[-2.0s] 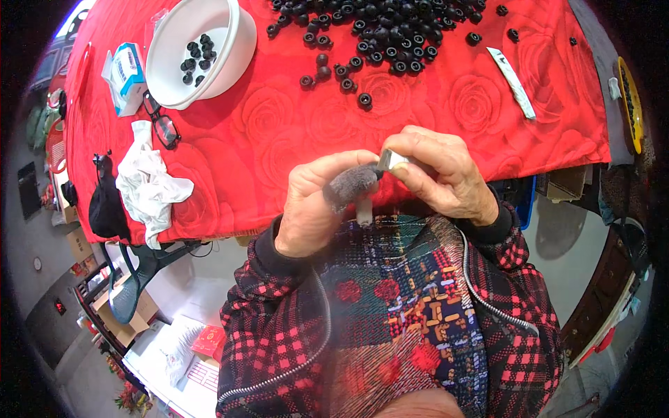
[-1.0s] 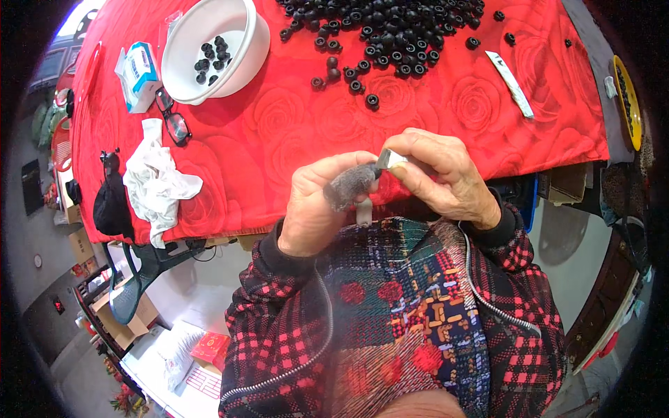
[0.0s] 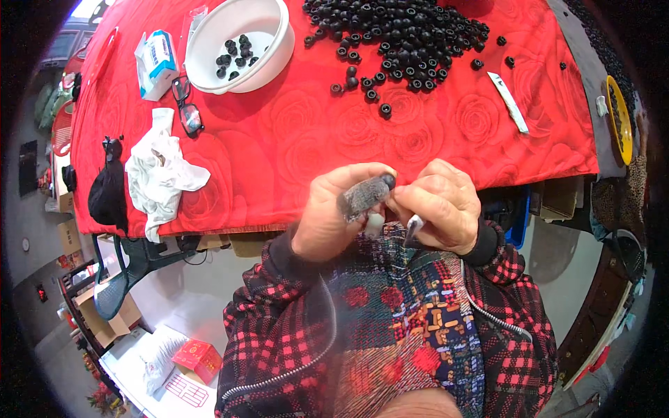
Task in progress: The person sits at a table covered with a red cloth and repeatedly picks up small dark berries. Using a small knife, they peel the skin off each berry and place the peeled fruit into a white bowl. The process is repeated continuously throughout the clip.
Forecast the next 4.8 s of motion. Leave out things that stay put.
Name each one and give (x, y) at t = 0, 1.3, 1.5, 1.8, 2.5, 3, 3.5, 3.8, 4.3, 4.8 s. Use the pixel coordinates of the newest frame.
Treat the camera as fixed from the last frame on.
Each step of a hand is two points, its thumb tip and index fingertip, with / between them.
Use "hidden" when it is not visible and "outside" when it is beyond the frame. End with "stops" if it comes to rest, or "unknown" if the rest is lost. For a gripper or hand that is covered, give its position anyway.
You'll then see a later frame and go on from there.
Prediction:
small white-handled knife: (414, 227) (421, 215) (403, 182) (395, 179) (395, 164) (392, 166) (393, 167) (395, 177) (403, 185) (380, 227)
small round black berry-like piece: (388, 182) (380, 192) (383, 193) (379, 191) (379, 178) (376, 173) (378, 177) (378, 174) (375, 166) (372, 169)
left hand: (380, 195)/(387, 170) (364, 195)/(384, 185) (361, 194)/(384, 182) (357, 191)/(381, 179) (359, 180)/(379, 167) (358, 178)/(374, 162) (353, 174)/(376, 162) (357, 168)/(374, 158) (356, 165)/(377, 162) (357, 175)/(375, 164)
right hand: (400, 213)/(400, 187) (411, 225)/(402, 185) (407, 193)/(399, 169) (401, 188)/(393, 169) (399, 173)/(393, 155) (397, 175)/(391, 157) (399, 176)/(396, 159) (397, 196)/(392, 178) (397, 194)/(392, 154) (387, 226)/(374, 192)

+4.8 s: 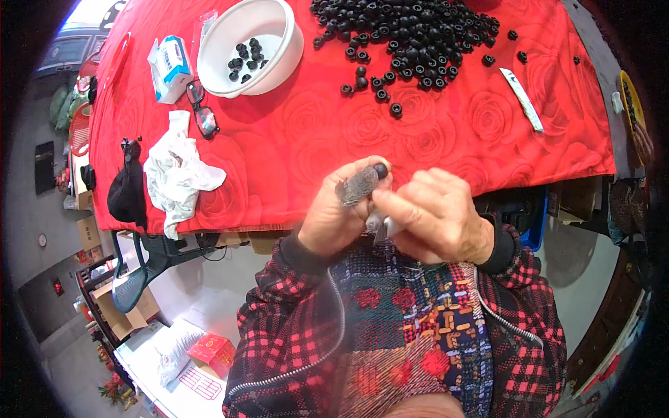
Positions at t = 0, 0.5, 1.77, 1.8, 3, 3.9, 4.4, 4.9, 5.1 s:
small white-handled knife: (388, 229) (411, 216) (428, 197) (426, 188) (411, 161) (431, 168) (428, 180) (432, 223) (433, 228)
small round black berry-like piece: (380, 170) (379, 172) (395, 171) (395, 172) (397, 174) (380, 147) (397, 174) (400, 192) (400, 186)
left hand: (365, 177)/(384, 166) (364, 179)/(378, 162) (378, 169)/(402, 170) (377, 169)/(401, 169) (373, 165)/(398, 164) (363, 148)/(382, 140) (373, 170)/(389, 162) (390, 189)/(411, 183) (384, 182)/(400, 170)
right hand: (396, 228)/(380, 195) (411, 220)/(397, 176) (414, 193)/(415, 170) (416, 190)/(416, 165) (418, 173)/(412, 149) (418, 183)/(415, 159) (392, 191)/(395, 162) (402, 212)/(399, 180) (401, 211)/(405, 184)

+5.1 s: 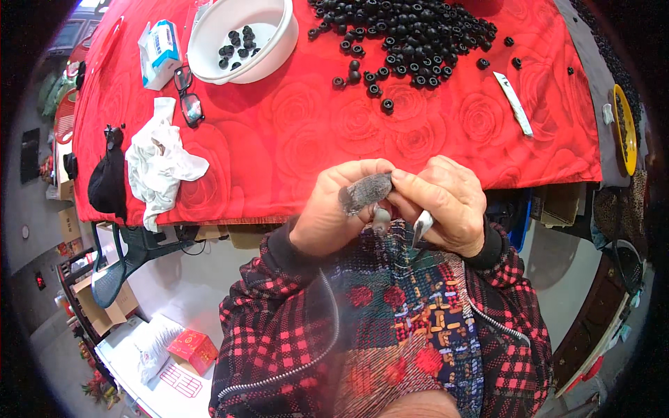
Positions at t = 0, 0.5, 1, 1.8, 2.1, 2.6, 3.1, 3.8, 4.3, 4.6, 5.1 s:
small white-handled knife: (422, 225) (403, 162) (401, 160) (401, 151) (401, 158) (398, 177) (402, 206) (399, 154) (399, 151) stops
small round black berry-like piece: (390, 181) (383, 176) (383, 171) (385, 160) (382, 152) (383, 160) (379, 159) (382, 166) (382, 162) stops
left hand: (374, 177)/(391, 166) (364, 177)/(382, 163) (359, 168)/(381, 154) (366, 161)/(382, 147) (358, 151)/(382, 144) (365, 150)/(392, 150) (367, 153)/(387, 155) (360, 169)/(384, 154) (377, 181)/(385, 147) (366, 162)/(384, 148) (363, 155)/(386, 147)
right hand: (390, 207)/(396, 180) (409, 173)/(404, 150) (407, 171)/(400, 150) (406, 163)/(401, 141) (405, 169)/(402, 145) (395, 188)/(389, 142) (397, 202)/(392, 166) (403, 165)/(399, 141) (404, 162)/(399, 136) stops

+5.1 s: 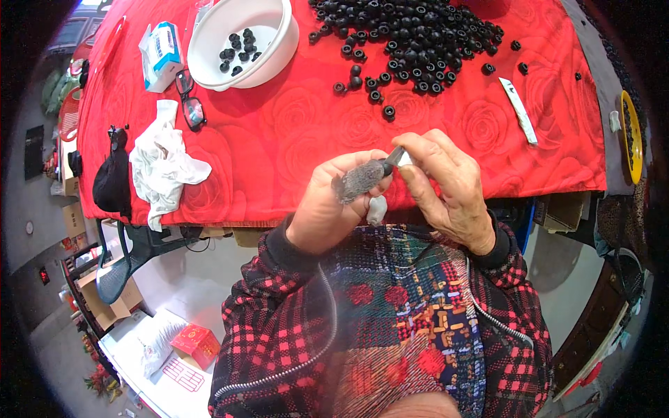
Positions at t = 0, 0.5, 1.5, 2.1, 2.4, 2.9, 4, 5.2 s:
small white-handled knife: (401, 158) (405, 187) (425, 146) (423, 152) (448, 161) (432, 178) (437, 189) (407, 167)
small round black berry-like piece: (389, 112) (389, 112) (389, 112) (389, 113) (393, 155) (401, 180) (397, 189) (393, 178)
left hand: (363, 165)/(387, 157) (356, 158)/(382, 152) (218, 64)/(208, 47) (400, 118)/(391, 104) (379, 155)/(401, 140) (381, 180)/(397, 167) (384, 193)/(398, 178) (374, 177)/(392, 161)
right hand: (406, 167)/(402, 144) (405, 199)/(398, 172) (419, 151)/(421, 136) (418, 156)/(423, 139) (421, 167)/(425, 149) (407, 191)/(407, 164) (424, 202)/(424, 164) (414, 174)/(410, 150)

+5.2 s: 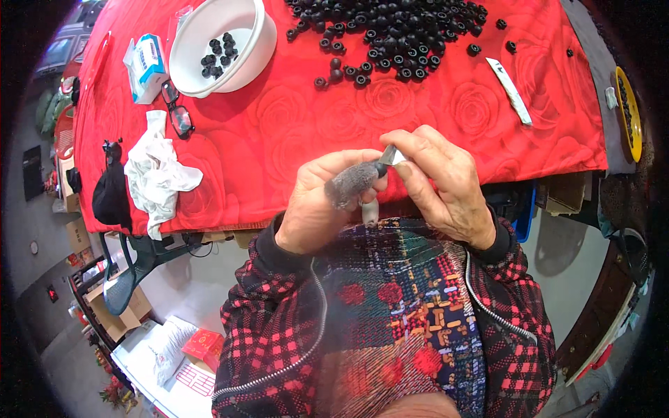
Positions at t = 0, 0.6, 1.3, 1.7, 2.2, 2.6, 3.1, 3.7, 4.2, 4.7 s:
small white-handled knife: (393, 157) (389, 152) (380, 167) (389, 167) (403, 207) (408, 191) (390, 153) (388, 151) (405, 154) (403, 170)
small round black berry-like piece: (379, 169) (377, 163) (362, 145) (368, 162) (377, 180) (369, 168) (369, 164) (368, 158) (362, 156) (372, 171)
left hand: (359, 170)/(379, 152) (355, 165)/(375, 151) (343, 144)/(366, 140) (362, 164)/(380, 164) (365, 179)/(389, 169) (357, 176)/(373, 162) (362, 172)/(370, 157) (359, 167)/(370, 152) (359, 170)/(357, 145) (357, 176)/(369, 172)
right hand: (401, 164)/(395, 140) (397, 160)/(389, 135) (390, 173)/(380, 133) (379, 181)/(371, 147) (386, 199)/(378, 168) (393, 203)/(394, 154) (395, 161)/(389, 139) (391, 161)/(389, 138) (386, 171)/(385, 144) (379, 179)/(374, 161)

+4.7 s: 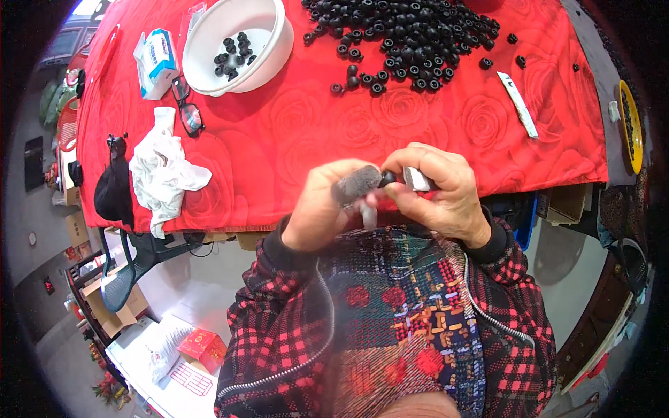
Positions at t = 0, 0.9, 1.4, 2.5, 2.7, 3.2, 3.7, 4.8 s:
small white-handled knife: (416, 180) (425, 204) (399, 165) (417, 160) (396, 154) (390, 168) (388, 201) (404, 211)
small round black berry-like piece: (387, 180) (382, 177) (386, 181) (378, 167) (382, 174) (380, 183) (368, 160) (376, 184)
left hand: (370, 184)/(381, 180) (354, 166)/(389, 174) (363, 171)/(392, 173) (355, 162)/(381, 161) (358, 170)/(382, 166) (357, 172)/(384, 172) (349, 158)/(374, 158) (351, 184)/(368, 172)
right hand: (392, 188)/(388, 170) (404, 202)/(404, 165) (408, 175)/(401, 154) (415, 174)/(413, 154) (402, 165)/(397, 147) (398, 177)/(390, 164) (390, 209)/(387, 177) (390, 199)/(385, 163)

